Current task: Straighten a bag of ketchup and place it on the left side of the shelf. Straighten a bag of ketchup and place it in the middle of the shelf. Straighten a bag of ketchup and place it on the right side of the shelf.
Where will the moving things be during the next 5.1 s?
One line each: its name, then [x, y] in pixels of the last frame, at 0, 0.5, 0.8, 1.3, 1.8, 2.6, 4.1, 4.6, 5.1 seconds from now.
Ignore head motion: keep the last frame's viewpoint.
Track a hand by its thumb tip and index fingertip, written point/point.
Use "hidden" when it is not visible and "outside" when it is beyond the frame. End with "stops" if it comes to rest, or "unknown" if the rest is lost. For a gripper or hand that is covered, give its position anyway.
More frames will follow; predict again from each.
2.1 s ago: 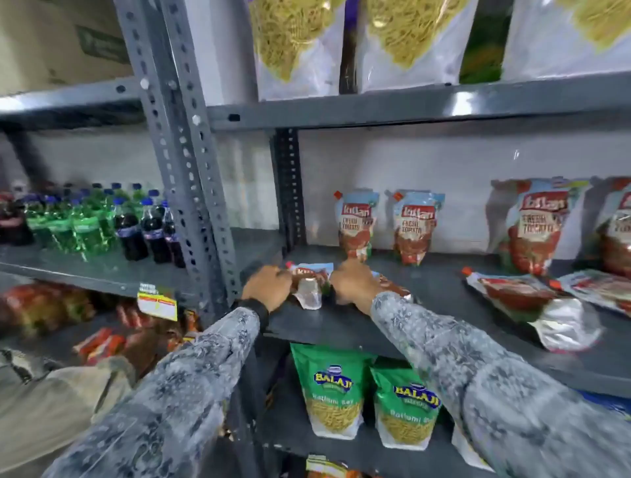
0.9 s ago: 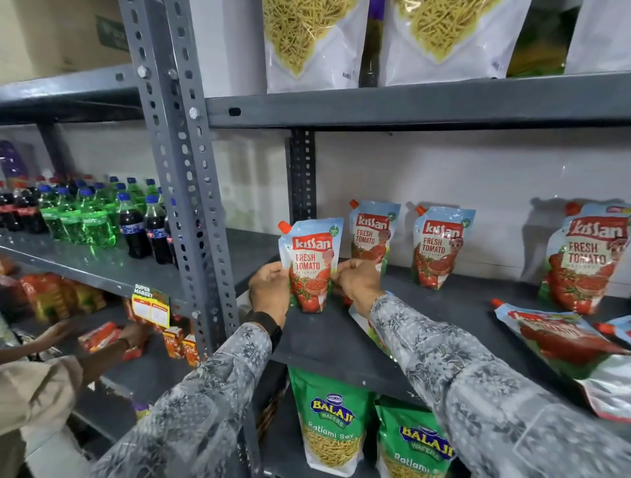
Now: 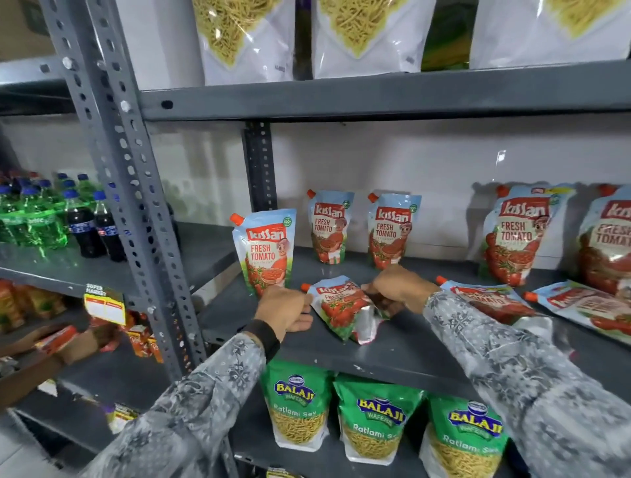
small Kissan ketchup pouch: [343, 307] [362, 269] [376, 238] [373, 262] [368, 262] stops
large Kissan ketchup pouch: [498, 307] [498, 307] [498, 307] [498, 307] [498, 307] [501, 321] [504, 266] [510, 265] [510, 265]
large Kissan ketchup pouch: [590, 309] [590, 309] [590, 309] [590, 309] [590, 309] [590, 309] [590, 309] [590, 309] [607, 320]
left hand: [311, 301]/[312, 304] [334, 266]/[338, 263] [339, 238]/[341, 230] [343, 263]/[345, 251] [334, 258]/[335, 248] [449, 305]/[443, 308] [456, 281]/[467, 270] [586, 324]/[596, 305] [606, 323]/[598, 323]
right hand: [366, 289]/[371, 296] [374, 268]/[370, 262] [398, 247]/[393, 249] [401, 269]/[394, 269] [407, 264]/[402, 258] [532, 316]/[533, 319] [545, 274]/[544, 273] outside outside

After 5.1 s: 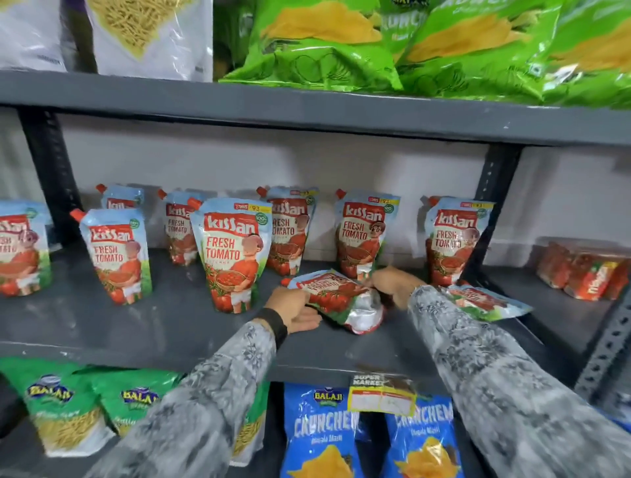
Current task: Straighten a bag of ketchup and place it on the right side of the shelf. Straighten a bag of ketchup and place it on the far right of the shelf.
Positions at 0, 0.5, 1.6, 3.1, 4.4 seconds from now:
large Kissan ketchup pouch: [335, 298] [334, 275] [337, 258] stops
large Kissan ketchup pouch: [483, 302] [483, 302] [483, 302] [460, 280] [476, 273]
left hand: [309, 298]/[308, 299] [300, 278]/[304, 273] [302, 262]/[302, 255] [435, 268]/[443, 271] [444, 261]/[467, 267]
right hand: [363, 285]/[362, 291] [358, 263]/[360, 264] [372, 268]/[361, 268] [503, 265]/[481, 262] [524, 267]/[481, 266]

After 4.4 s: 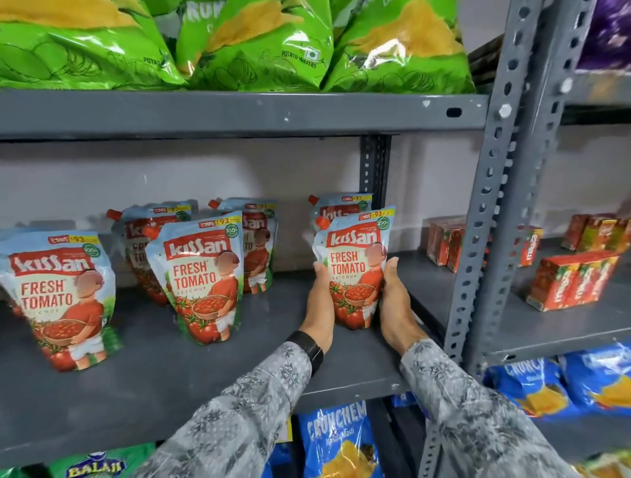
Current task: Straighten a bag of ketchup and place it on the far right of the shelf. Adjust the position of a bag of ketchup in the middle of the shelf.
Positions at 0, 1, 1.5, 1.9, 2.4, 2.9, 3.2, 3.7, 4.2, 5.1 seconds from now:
large Kissan ketchup pouch: [59, 299] [59, 299] [59, 299] [59, 299] [59, 299] [59, 299] [59, 299] [59, 299] [78, 298] [119, 294]
large Kissan ketchup pouch: [200, 278] [200, 278] [200, 278] [211, 278] [245, 277] stops
left hand: [318, 262]/[344, 263] [309, 271]/[316, 274] [149, 295]/[162, 293] [170, 267]/[200, 267] [201, 272]/[238, 269] [203, 274]/[235, 278] [170, 288]/[200, 293] outside/[4, 323] [28, 301]/[64, 295] [75, 301]/[107, 297]
right hand: [389, 256]/[360, 259] [401, 277]/[386, 286] [238, 267]/[242, 269] [244, 272]/[232, 273] [278, 274]/[261, 274] [280, 279]/[264, 282] [285, 288]/[280, 309] [106, 302]/[114, 304] [107, 294]/[104, 292] [153, 299]/[142, 300]

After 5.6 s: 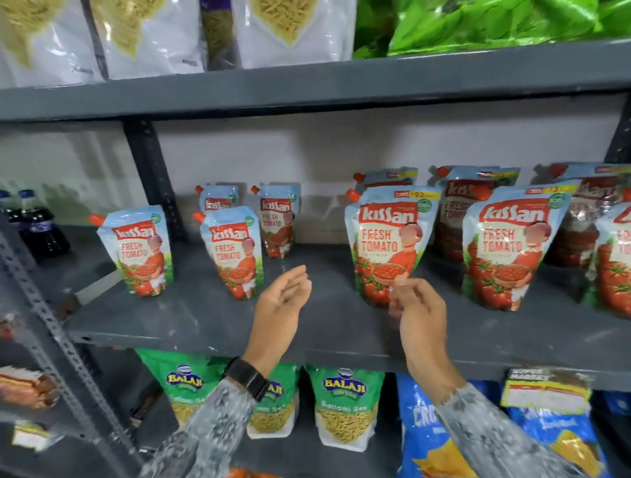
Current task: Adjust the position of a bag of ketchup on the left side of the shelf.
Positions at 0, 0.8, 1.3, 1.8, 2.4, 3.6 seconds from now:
small Kissan ketchup pouch: [138, 250] [138, 250] [138, 250] [138, 250] [139, 251] [183, 252]
small Kissan ketchup pouch: [234, 251] [253, 252] [255, 253] [250, 252] stops
left hand: [307, 285]/[308, 269] [232, 251]/[242, 250] [237, 251]/[247, 251] [176, 258]/[183, 248] [102, 247]/[132, 242] [156, 242]/[180, 241]
right hand: [400, 279]/[392, 293] [268, 246]/[264, 250] [271, 248]/[263, 249] [245, 257]/[248, 262] [160, 246]/[154, 252] [187, 242]/[188, 248]

